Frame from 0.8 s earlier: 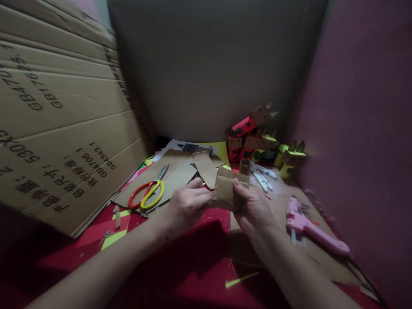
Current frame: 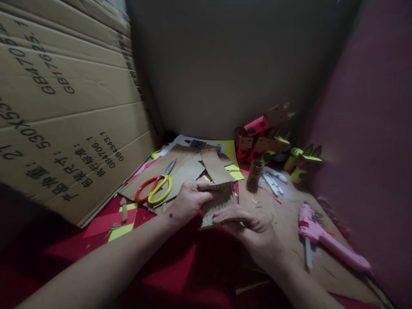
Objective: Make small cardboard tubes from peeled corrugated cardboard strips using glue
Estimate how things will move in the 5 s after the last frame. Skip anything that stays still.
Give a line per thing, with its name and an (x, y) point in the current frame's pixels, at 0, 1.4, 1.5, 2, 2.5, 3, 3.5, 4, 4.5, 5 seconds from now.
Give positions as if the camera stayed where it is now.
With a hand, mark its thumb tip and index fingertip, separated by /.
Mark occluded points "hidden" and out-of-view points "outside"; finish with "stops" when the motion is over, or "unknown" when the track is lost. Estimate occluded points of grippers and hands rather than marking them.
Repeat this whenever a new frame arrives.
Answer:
corrugated cardboard piece: (218, 203) (225, 200) (223, 198) (225, 193) (228, 192) (230, 189) (221, 187) (221, 190) (219, 196) (226, 209)
left hand: (222, 196)/(227, 190) (229, 203)/(233, 193) (231, 207)/(234, 194) (230, 212)/(223, 218) (233, 211)/(225, 217) (230, 210)/(222, 219) (224, 208)/(220, 214) (227, 203)/(228, 212) (226, 202)/(227, 191) (232, 216)/(235, 200)
right hand: (224, 223)/(217, 219) (228, 219)/(225, 215) (226, 222)/(225, 220) (237, 202)/(233, 202) (236, 206)/(233, 211) (235, 205)/(232, 204) (239, 206)/(231, 207) (233, 213)/(230, 219) (239, 200)/(239, 201) (238, 202)/(234, 201)

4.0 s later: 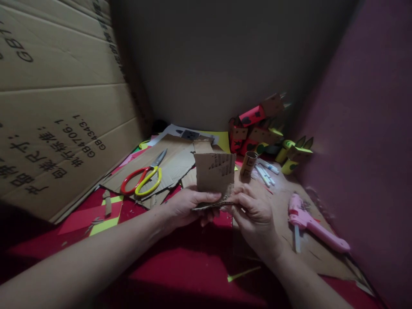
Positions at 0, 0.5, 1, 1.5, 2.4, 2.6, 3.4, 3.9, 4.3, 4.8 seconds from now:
corrugated cardboard piece: (215, 180) (212, 187) (219, 200) (218, 216) (215, 195) (212, 187) (222, 198) (219, 198) (220, 204) (224, 204)
left hand: (221, 193)/(222, 203) (220, 192)/(220, 182) (226, 207)/(229, 191) (224, 205)/(229, 193) (209, 179)/(211, 171) (206, 175)/(208, 171) (214, 196)/(228, 192) (206, 195)/(221, 183) (213, 198)/(228, 188) (218, 206)/(236, 197)
right hand: (227, 203)/(224, 210) (233, 190)/(233, 192) (232, 193)/(228, 192) (229, 196)/(224, 193) (246, 201)/(239, 188) (236, 211)/(228, 193) (234, 192)/(229, 192) (232, 200)/(229, 191) (226, 201)/(223, 198) (234, 196)/(228, 199)

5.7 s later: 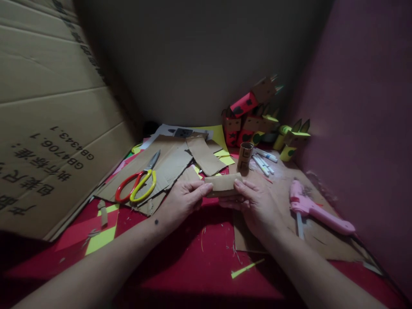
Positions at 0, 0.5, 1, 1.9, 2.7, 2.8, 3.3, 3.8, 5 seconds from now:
left hand: (214, 184)/(209, 200) (210, 183)/(209, 193) (209, 179)/(215, 185) (212, 185)/(219, 197) (214, 188)/(217, 198) (214, 188)/(215, 203) (214, 182)/(223, 186) (212, 184)/(212, 198) (214, 189)/(218, 199)
right hand: (233, 181)/(227, 181) (225, 187)/(220, 185) (228, 184)/(228, 181) (230, 183)/(227, 183) (232, 182)/(229, 182) (232, 182)/(228, 181) (232, 183)/(230, 182) (229, 191)/(227, 184) unknown

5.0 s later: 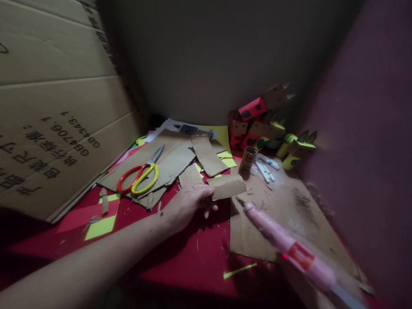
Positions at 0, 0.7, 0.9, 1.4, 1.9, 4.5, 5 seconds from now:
pink hot glue gun: hidden (254, 245) (255, 246) (255, 244) (255, 245) hidden (279, 238)
left hand: (215, 190)/(218, 201) (214, 193)/(215, 208) (216, 193)/(215, 209) stops

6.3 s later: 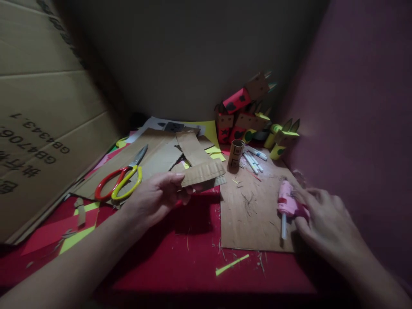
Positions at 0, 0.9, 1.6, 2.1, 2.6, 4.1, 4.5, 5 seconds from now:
corrugated cardboard piece: (203, 175) (216, 189) (221, 188) (221, 188) (223, 188) (222, 190) stops
pink hot glue gun: (290, 204) (300, 210) stops
left hand: (186, 178)/(194, 179) (197, 184)/(194, 207) (201, 190)/(198, 213) (204, 194)/(200, 212) (205, 192)/(201, 214) (210, 195)/(204, 217) (212, 197)/(208, 216) (211, 198)/(205, 221)
right hand: (294, 208)/(289, 186) (230, 201)/(231, 200) (235, 191)/(236, 192) (236, 189)/(238, 191) (238, 188)/(240, 192) (237, 189)/(237, 194) stops

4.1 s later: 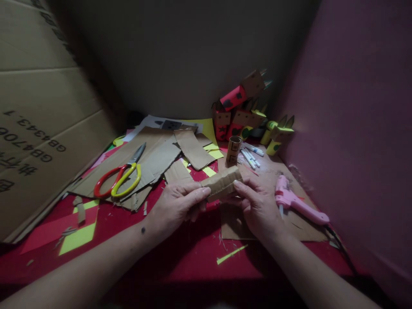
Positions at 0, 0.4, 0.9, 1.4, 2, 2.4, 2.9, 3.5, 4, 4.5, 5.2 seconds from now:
corrugated cardboard piece: (221, 184) (223, 183) (222, 185) (223, 188) (220, 188) (222, 191) (227, 193) (229, 190) (227, 184) (221, 182) (231, 175)
left hand: (210, 189)/(205, 210) (212, 190)/(208, 209) (211, 192)/(206, 213) (214, 198)/(205, 220) (206, 197)/(198, 219) (209, 199)/(201, 219) (211, 188)/(213, 214) (214, 195)/(212, 215) (205, 188)/(218, 207) (213, 200)/(213, 205) (210, 187)/(209, 202)
right hand: (236, 182)/(236, 187) (237, 182)/(237, 188) (236, 184)/(236, 187) (237, 185)/(238, 188) (233, 192)/(228, 190) (221, 199)/(219, 192) (226, 197)/(222, 192) (228, 197)/(224, 192) (231, 196)/(227, 192) (229, 198)/(230, 194) (239, 182)/(233, 175)

